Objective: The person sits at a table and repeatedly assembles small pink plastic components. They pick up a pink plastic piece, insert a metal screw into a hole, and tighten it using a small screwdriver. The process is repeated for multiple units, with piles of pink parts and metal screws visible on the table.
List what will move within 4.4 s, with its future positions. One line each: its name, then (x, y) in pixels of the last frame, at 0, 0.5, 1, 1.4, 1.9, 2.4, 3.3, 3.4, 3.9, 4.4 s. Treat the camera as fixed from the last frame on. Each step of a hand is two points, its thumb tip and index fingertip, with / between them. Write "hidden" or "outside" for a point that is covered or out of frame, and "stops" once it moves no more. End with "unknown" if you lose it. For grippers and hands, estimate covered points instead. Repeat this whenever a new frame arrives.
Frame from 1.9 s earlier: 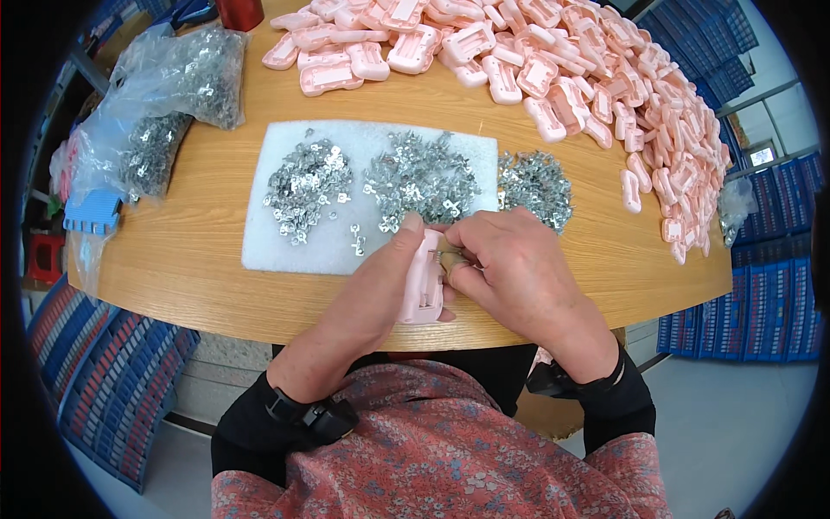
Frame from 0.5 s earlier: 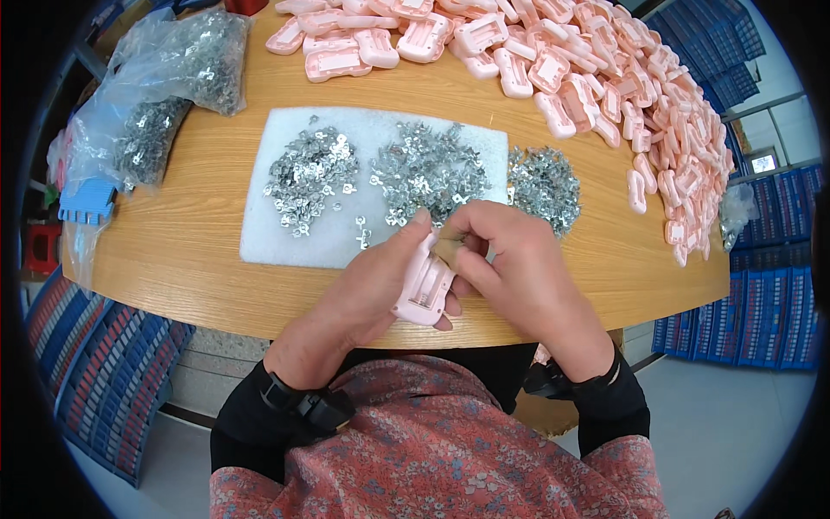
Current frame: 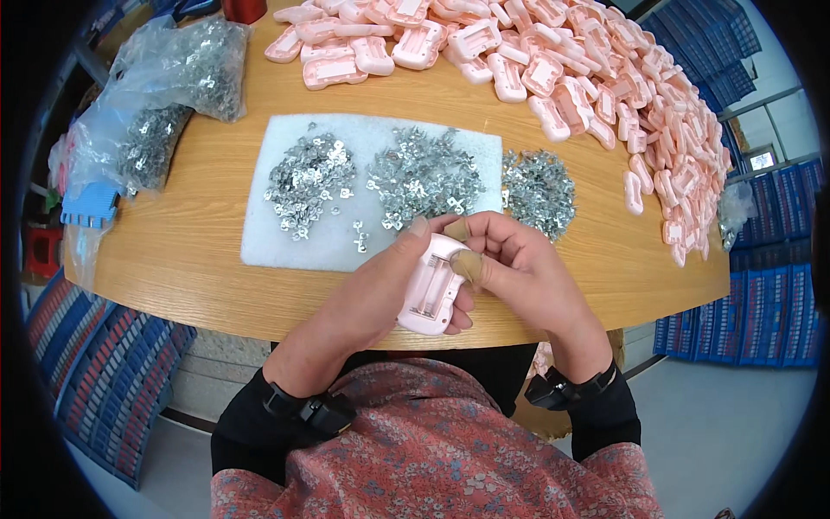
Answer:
pink plastic casing: (433, 285) (438, 284) (389, 266) (389, 256) (559, 294) (582, 359) hidden hidden hidden hidden
pink plastic casing: hidden hidden hidden hidden hidden hidden (425, 128) (423, 160) (489, 314) (417, 301)
left hand: (420, 220)/(461, 232) (424, 258)/(446, 232) (389, 218)/(432, 228) (398, 224)/(423, 219) (550, 281)/(552, 243) (413, 54)/(401, 28) (431, 121)/(439, 107) (411, 137)/(449, 139) (489, 334)/(496, 260) (441, 298)/(457, 268)
right hand: (459, 259)/(446, 238) (476, 253)/(462, 238) (448, 273)/(442, 246) (425, 317)/(417, 285) (562, 304)/(568, 253) (597, 365)/(611, 354) (602, 299)/(608, 277) (585, 299)/(589, 277) (522, 319)/(512, 284) (511, 256)/(513, 236)

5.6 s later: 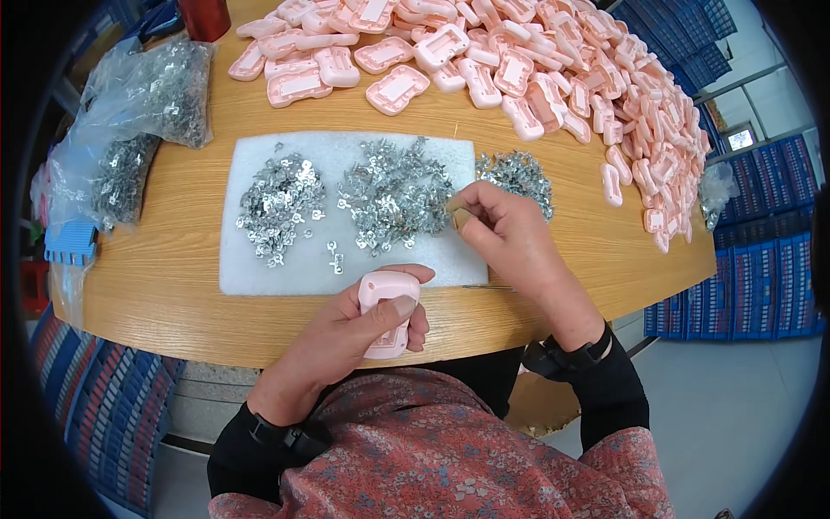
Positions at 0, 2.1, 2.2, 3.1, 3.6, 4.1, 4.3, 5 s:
pink plastic casing: (386, 313) (400, 309) (400, 310) (402, 310) (402, 314) (413, 322) (421, 324) (366, 302)
small metal battery contact: (450, 214) (432, 280) (431, 280) (414, 287) (411, 289) hidden hidden hidden
left hand: (409, 299)/(429, 277) (377, 251)/(428, 265) (377, 250)/(428, 265) (384, 252)/(431, 265) (388, 254)/(433, 269) (394, 271)/(422, 261) (403, 301)/(421, 268) (373, 264)/(408, 258)
right hand: (461, 220)/(456, 214) (441, 298)/(438, 275) (441, 298)/(437, 275) (437, 298)/(442, 281) (435, 299)/(438, 283) (427, 292)/(423, 275) (433, 295)/(430, 282) (440, 308)/(427, 281)

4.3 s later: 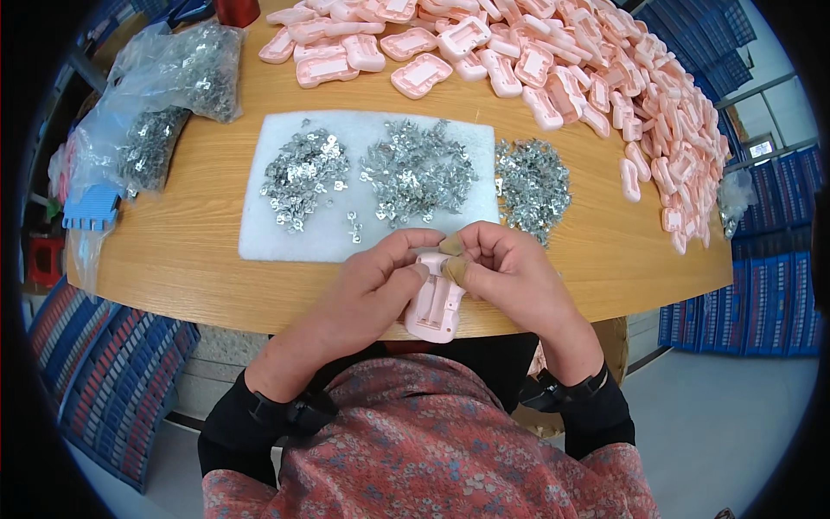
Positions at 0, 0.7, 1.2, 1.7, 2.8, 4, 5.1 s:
pink plastic casing: (434, 297) (381, 269) (388, 263) (460, 338) (368, 287) (403, 260) (391, 310)
small metal battery contact: hidden hidden hidden hidden (455, 225) (456, 270) (398, 287)
left hand: (419, 272)/(438, 243) (390, 230)/(425, 230) (397, 236)/(419, 217) (442, 335)/(462, 257) (400, 275)/(404, 252) (449, 272)/(450, 232) (365, 240)/(430, 285)
right hand: (448, 267)/(446, 257) (454, 279)/(442, 251) (418, 341)/(421, 289) (478, 366)/(487, 338) (468, 240)/(475, 233) (472, 280)/(466, 267) (419, 306)/(430, 288)

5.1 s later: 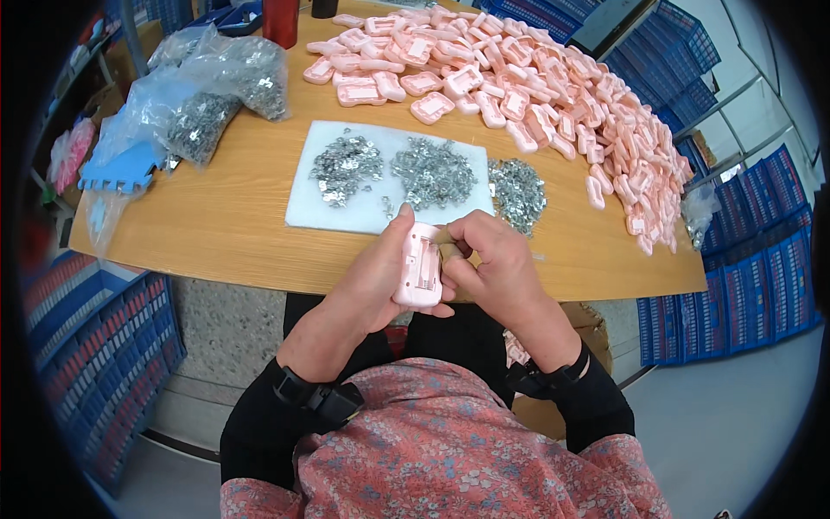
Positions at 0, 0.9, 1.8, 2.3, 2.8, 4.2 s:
pink plastic casing: (420, 266) (440, 274) (459, 286) (432, 267) (443, 258) (349, 234)
left hand: (403, 207)/(450, 245) (426, 218)/(471, 245) (452, 267)/(460, 245) (442, 243)/(467, 242) (453, 232)/(476, 241) (359, 216)/(362, 202)
right hand: (445, 257)/(454, 241) (460, 260)/(462, 246) (473, 253)/(466, 250) (488, 262)/(484, 248) (488, 260)/(485, 240) (404, 198)/(402, 188)

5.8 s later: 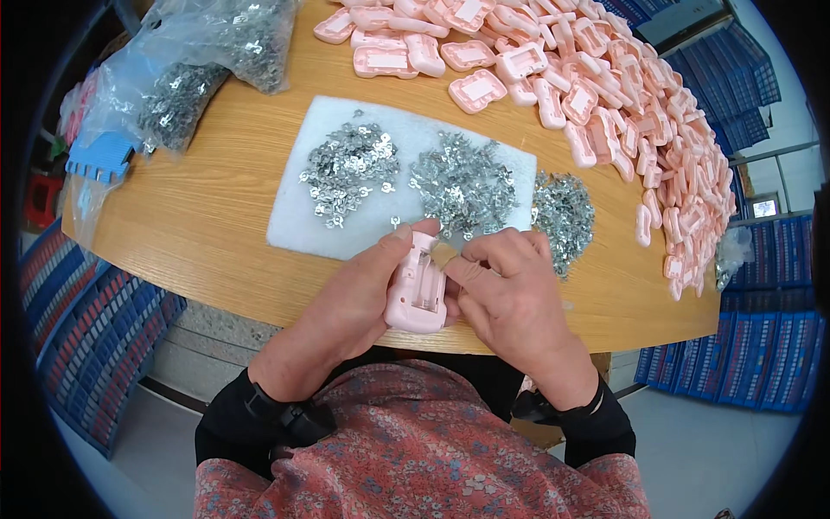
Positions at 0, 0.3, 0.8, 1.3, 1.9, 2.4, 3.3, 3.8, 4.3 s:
pink plastic casing: (418, 283) (420, 283) (424, 290) (437, 298) (444, 303) (414, 309) (581, 382) hidden hidden
pink plastic casing: (477, 91) (477, 91) (477, 91) (477, 91) (477, 91) (477, 91) (477, 91) (488, 80) (462, 242)
left hand: (403, 229)/(437, 231) (402, 227)/(439, 231) (408, 233)/(442, 235) (430, 254)/(447, 235) (443, 282)/(455, 259) (443, 283)/(460, 292) (529, 208)/(523, 190) (485, 99)/(475, 57) (464, 200)/(484, 198)
right hand: (471, 291)/(454, 267) (468, 296)/(462, 278) (478, 290)/(474, 269) (472, 271)/(461, 257) (486, 267)/(473, 256) (466, 292)/(462, 273) (595, 387)/(595, 377) (620, 366)/(628, 356) (561, 285)/(562, 271)

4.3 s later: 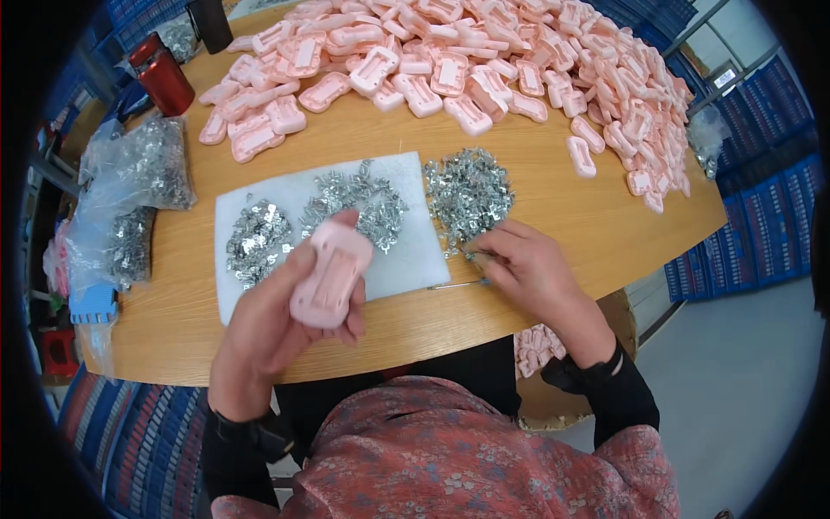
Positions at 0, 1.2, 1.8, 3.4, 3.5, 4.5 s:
pink plastic casing: (331, 275) (360, 280) (369, 282) (378, 306) (378, 307) (394, 318)
small metal battery contact: hidden (391, 282) (406, 295) (385, 282) (381, 282) (390, 282)
left hand: (306, 244)/(351, 225) (384, 278)/(378, 241) (396, 302)/(393, 252) (351, 263)/(394, 259) (353, 264)/(395, 261) (370, 271)/(410, 266)
right hand: (486, 263)/(481, 249) (415, 295)/(412, 284) (422, 299)/(412, 292) (407, 297)/(397, 277) (405, 297)/(397, 278) (409, 288)/(396, 267)

